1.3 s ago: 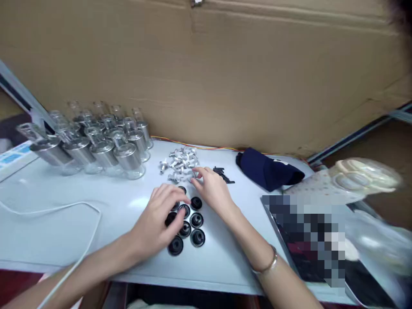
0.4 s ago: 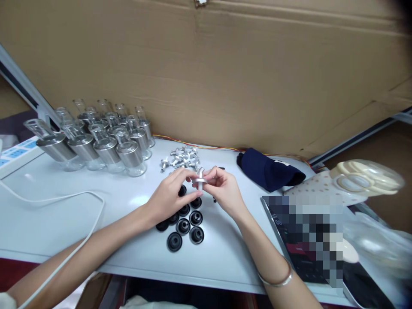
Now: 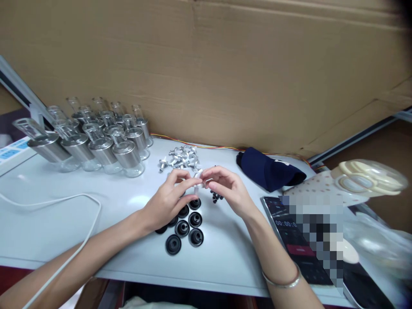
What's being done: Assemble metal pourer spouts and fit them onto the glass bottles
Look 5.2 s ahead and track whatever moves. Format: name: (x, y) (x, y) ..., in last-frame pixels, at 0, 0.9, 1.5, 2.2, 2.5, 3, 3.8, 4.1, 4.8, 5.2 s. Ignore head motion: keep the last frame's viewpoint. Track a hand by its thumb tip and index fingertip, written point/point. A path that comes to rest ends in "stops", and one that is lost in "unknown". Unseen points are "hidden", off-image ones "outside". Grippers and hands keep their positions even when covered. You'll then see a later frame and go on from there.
metal pourer spout: (199, 182) (201, 192) (204, 196) (204, 194) (204, 195) (206, 195) (207, 197) (207, 197) (207, 199) (204, 192)
small black spout tip: hidden hidden (223, 192) (213, 182) (213, 184) (215, 184) (216, 187) (219, 188) (216, 190) hidden
left hand: (195, 193)/(203, 183) (202, 207)/(208, 196) (203, 210)/(209, 200) (204, 209)/(209, 197) (203, 209)/(209, 196) (203, 209)/(209, 197) (203, 210)/(210, 198) (204, 213)/(212, 201) (204, 212)/(207, 197) (205, 213)/(201, 198)
right hand: (204, 186)/(203, 180) (217, 174)/(211, 175) (227, 195)/(225, 196) (213, 185)/(212, 179) (213, 188)/(214, 182) (213, 189)/(216, 182) (217, 189)/(215, 183) (219, 189)/(199, 183) (219, 190)/(205, 187) (201, 189)/(198, 187)

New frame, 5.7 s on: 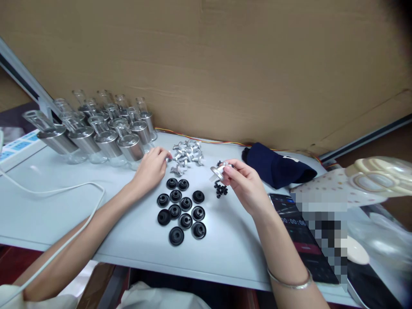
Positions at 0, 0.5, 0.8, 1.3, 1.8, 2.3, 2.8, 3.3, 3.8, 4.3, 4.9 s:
metal pourer spout: (218, 173) (228, 167) (233, 166) (234, 168) (226, 167) (207, 178) (206, 183) (202, 186) (196, 180) (200, 176) (199, 184)
round black stopper: (183, 185) (183, 185) (183, 185) (183, 184) (190, 177) (196, 177) (197, 183) (195, 186) (194, 183) (200, 181) (198, 188)
left hand: (165, 160)/(171, 159) (181, 170)/(178, 169) (179, 170)/(178, 167) (189, 188)/(189, 181) (190, 180)/(189, 176) (193, 182)/(196, 174) (198, 185)/(199, 182) (196, 189)/(200, 187) (197, 186)/(199, 181) (199, 184)/(198, 176) (201, 194)/(195, 186)
right hand: (223, 166)/(222, 168) (234, 160)/(234, 162) (239, 159)/(240, 162) (240, 163)/(239, 164) (231, 165)/(231, 164) (211, 177)/(216, 179) (207, 185)/(214, 185) (204, 187)/(210, 187) (199, 186)/(195, 177) (202, 182)/(200, 175) (198, 193)/(199, 184)

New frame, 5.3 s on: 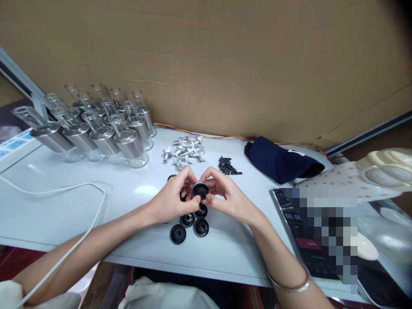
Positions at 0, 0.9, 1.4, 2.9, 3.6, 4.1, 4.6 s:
metal pourer spout: (200, 186) (198, 189) (204, 178) (206, 180) (208, 187) (213, 194) (217, 199)
round black stopper: (200, 191) (198, 195) (205, 187) (202, 190) (203, 196) (207, 204) (211, 210)
small black spout tip: hidden hidden hidden (202, 168) (202, 173) (209, 179) (216, 186)
thin black lever lid: hidden hidden hidden (240, 178) (237, 178) (229, 178) (225, 182)
left hand: (200, 199)/(195, 187) (198, 201)/(193, 190) (200, 191)/(200, 178) (202, 191)/(210, 186) (202, 195)/(209, 191) (207, 202)/(213, 199) (212, 210)/(217, 206)
right hand: (204, 200)/(204, 187) (202, 204)/(205, 195) (202, 193)/(213, 181) (248, 182)/(249, 185) (240, 183)/(237, 180) (233, 187)/(230, 180) (224, 194)/(216, 176)

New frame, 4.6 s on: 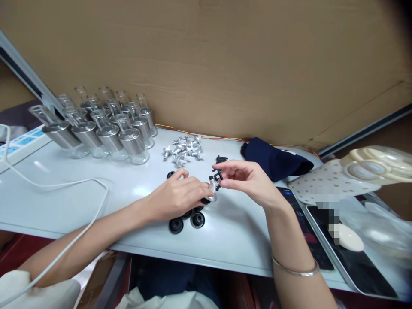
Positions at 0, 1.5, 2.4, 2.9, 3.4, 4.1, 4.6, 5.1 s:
metal pourer spout: (212, 190) (215, 186) (213, 188) (211, 185) (207, 181) stops
round black stopper: (206, 199) (206, 196) (205, 196) (204, 193) (202, 189) (200, 187) stops
small black spout tip: (211, 178) (216, 173) (216, 174) (212, 171) (209, 169) stops
left hand: (207, 199)/(212, 196) (204, 201)/(216, 193) (203, 202)/(216, 193) (202, 198)/(214, 188) (204, 198)/(209, 186) (202, 196)/(208, 160) (201, 195)/(207, 160) (202, 194)/(212, 159)
right hand: (218, 185)/(212, 169) (225, 180)/(217, 172) (228, 184)/(217, 175) (223, 183)/(214, 172) (219, 177)/(210, 169) (217, 172)/(206, 164) (219, 168)/(208, 160) (216, 170)/(206, 165)

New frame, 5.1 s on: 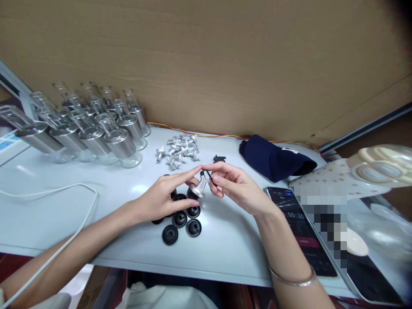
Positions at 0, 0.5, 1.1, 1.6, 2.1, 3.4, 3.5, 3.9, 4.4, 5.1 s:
left hand: (197, 202)/(207, 164) (198, 206)/(208, 169) (197, 203)/(205, 165) (197, 205)/(207, 168) (197, 201)/(205, 162) (197, 201)/(208, 172) (197, 201)/(208, 174) (196, 199)/(206, 173) (194, 197)/(209, 171) (196, 197)/(209, 168)
right hand: (211, 177)/(201, 169) (212, 183)/(208, 175) (211, 179)/(203, 171) (208, 180)/(199, 173) (211, 176)/(199, 166) (208, 176)/(203, 176) (206, 178)/(203, 178) (206, 177)/(205, 175) (204, 173)/(206, 174) (205, 173)/(201, 172)

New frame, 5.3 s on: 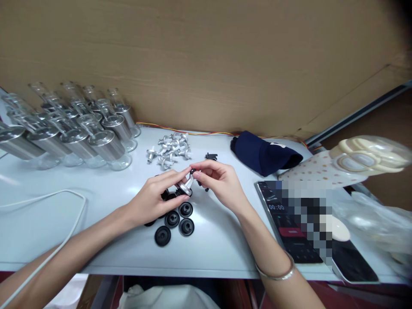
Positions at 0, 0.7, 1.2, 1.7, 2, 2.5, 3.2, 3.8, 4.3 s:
metal pourer spout: (187, 185) (185, 184) (185, 186) (187, 186) (187, 189) (188, 192) (203, 164) (331, 194) (273, 205)
round black stopper: (182, 192) (180, 192) (180, 194) (181, 192) (181, 196) (182, 199) (196, 167) (291, 195) (256, 212)
small black spout tip: (192, 172) (189, 171) (189, 173) (190, 173) (191, 174) (192, 178) (211, 151) (400, 182) (296, 185)
thin black lever lid: (196, 176) (195, 177) (195, 179) (196, 178) (197, 179) (196, 184) (215, 155) hidden (305, 192)
glass bottle with steel sleeve: (109, 148) (109, 148) (109, 148) (109, 148) (109, 148) (109, 148) (109, 148) (204, 207) (224, 215)
left hand: (186, 194)/(197, 167) (184, 192)/(194, 165) (184, 194)/(194, 170) (186, 195)/(194, 169) (186, 198)/(194, 170) (188, 202)/(197, 176) (110, 128)/(77, 99) (234, 208)/(186, 143) (253, 221)/(235, 172)
right hand: (191, 173)/(189, 169) (193, 174)/(187, 167) (193, 175)/(189, 173) (193, 174)/(191, 173) (197, 182)/(194, 174) (196, 190)/(199, 179) (205, 159)/(205, 158) (348, 193)/(352, 184) (279, 200)/(275, 190)

